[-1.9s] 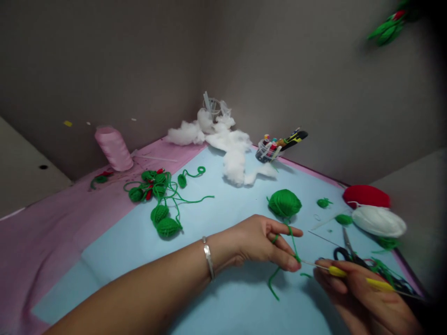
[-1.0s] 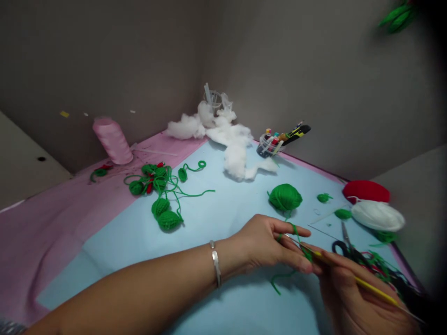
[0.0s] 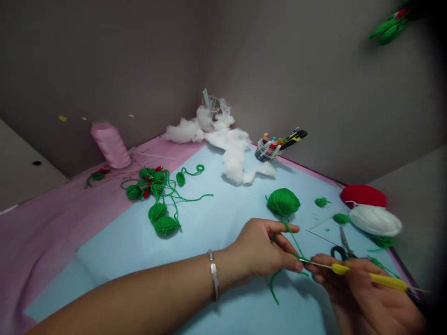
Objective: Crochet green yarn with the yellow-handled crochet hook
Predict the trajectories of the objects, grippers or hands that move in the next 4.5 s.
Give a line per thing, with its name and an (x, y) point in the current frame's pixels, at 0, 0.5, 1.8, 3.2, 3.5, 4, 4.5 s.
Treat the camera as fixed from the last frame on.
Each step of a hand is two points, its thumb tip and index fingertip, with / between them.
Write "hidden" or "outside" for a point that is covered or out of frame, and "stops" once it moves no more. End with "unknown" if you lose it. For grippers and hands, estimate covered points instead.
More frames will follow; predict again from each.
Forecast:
yellow-handled crochet hook: (363, 275) (371, 281) (371, 282) hidden (371, 312) (366, 295) (364, 293)
small green crochet piece with working yarn: (302, 259) (302, 259) (301, 258) (293, 249) (300, 249) (298, 250) (296, 249)
left hand: (331, 291)/(302, 233) (317, 284)/(303, 235) (315, 277)/(303, 242) (291, 255)/(303, 241) (304, 263)/(298, 231) (321, 269)/(295, 228) (302, 262)/(297, 230)

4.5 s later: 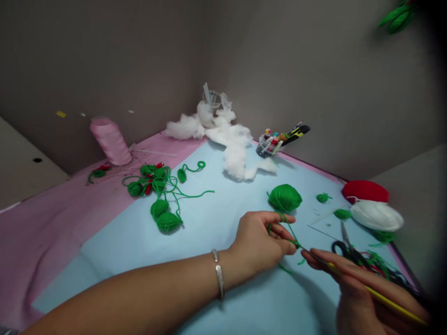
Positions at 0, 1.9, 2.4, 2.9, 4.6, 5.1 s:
yellow-handled crochet hook: (365, 287) hidden (318, 296) (347, 294) (351, 272) (345, 269)
small green crochet piece with working yarn: (297, 244) (287, 234) (288, 236) (296, 245) (289, 235) (290, 237)
left hand: (303, 257)/(299, 225) (282, 239)/(289, 229) (302, 246)/(279, 211) (326, 270)/(288, 215) (300, 241)/(306, 220) (330, 251)/(305, 219)

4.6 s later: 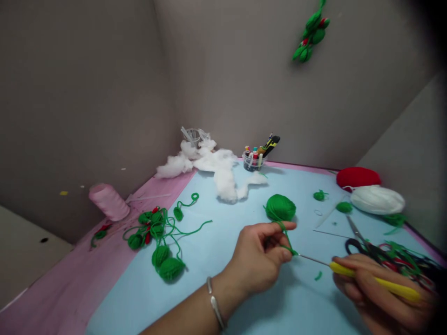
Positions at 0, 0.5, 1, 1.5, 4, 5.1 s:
yellow-handled crochet hook: (369, 279) (362, 276) (368, 277) (370, 293) (323, 284) (352, 291)
small green crochet piece with working yarn: (293, 252) (294, 253) (296, 252) (293, 251) (297, 258) (307, 271)
left hand: (298, 258)/(300, 232) (321, 264)/(298, 231) (319, 258)/(296, 248) (303, 259)/(289, 246) (314, 259)/(294, 245) (331, 278)/(305, 244)
right hand: (352, 274)/(339, 265) (353, 275)/(338, 264) (355, 273)/(344, 261) (336, 283)/(332, 271) outside/(317, 288) (324, 283)/(318, 267)

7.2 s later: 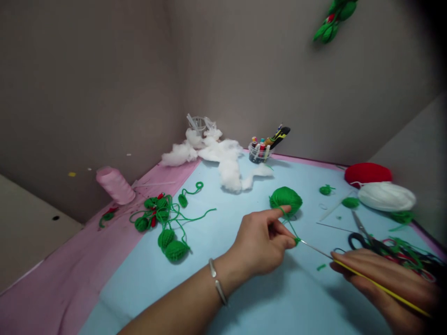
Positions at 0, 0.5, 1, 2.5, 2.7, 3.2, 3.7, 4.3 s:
yellow-handled crochet hook: (369, 280) (368, 278) (367, 275) (367, 277) (367, 269) (375, 263) (376, 266) (377, 293)
small green crochet piece with working yarn: (296, 241) (298, 253) (302, 257) (313, 260) (310, 257) (307, 259) (305, 260) (300, 257)
left hand: (302, 246)/(302, 226) (317, 261)/(304, 231) (327, 269)/(310, 239) (344, 287)/(312, 240) (332, 270)/(309, 241) (321, 270)/(309, 244) (317, 269)/(307, 245) (302, 262)/(305, 245)

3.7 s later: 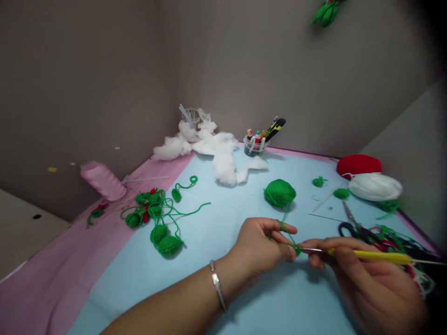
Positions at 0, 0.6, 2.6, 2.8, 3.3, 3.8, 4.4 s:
yellow-handled crochet hook: (365, 254) (365, 279) hidden (326, 278) (351, 267) (357, 287) (347, 281)
small green crochet piece with working yarn: (297, 250) (293, 247) (285, 240) (280, 236) (281, 230) (285, 233) (288, 232)
left hand: (309, 259)/(299, 236) (294, 253)/(298, 236) (286, 245)/(291, 230) (281, 242)/(284, 230) (279, 233)/(283, 214) (289, 241)/(293, 231) (298, 239)/(283, 221)
right hand: (334, 246)/(318, 249) (317, 266)/(304, 260) unknown

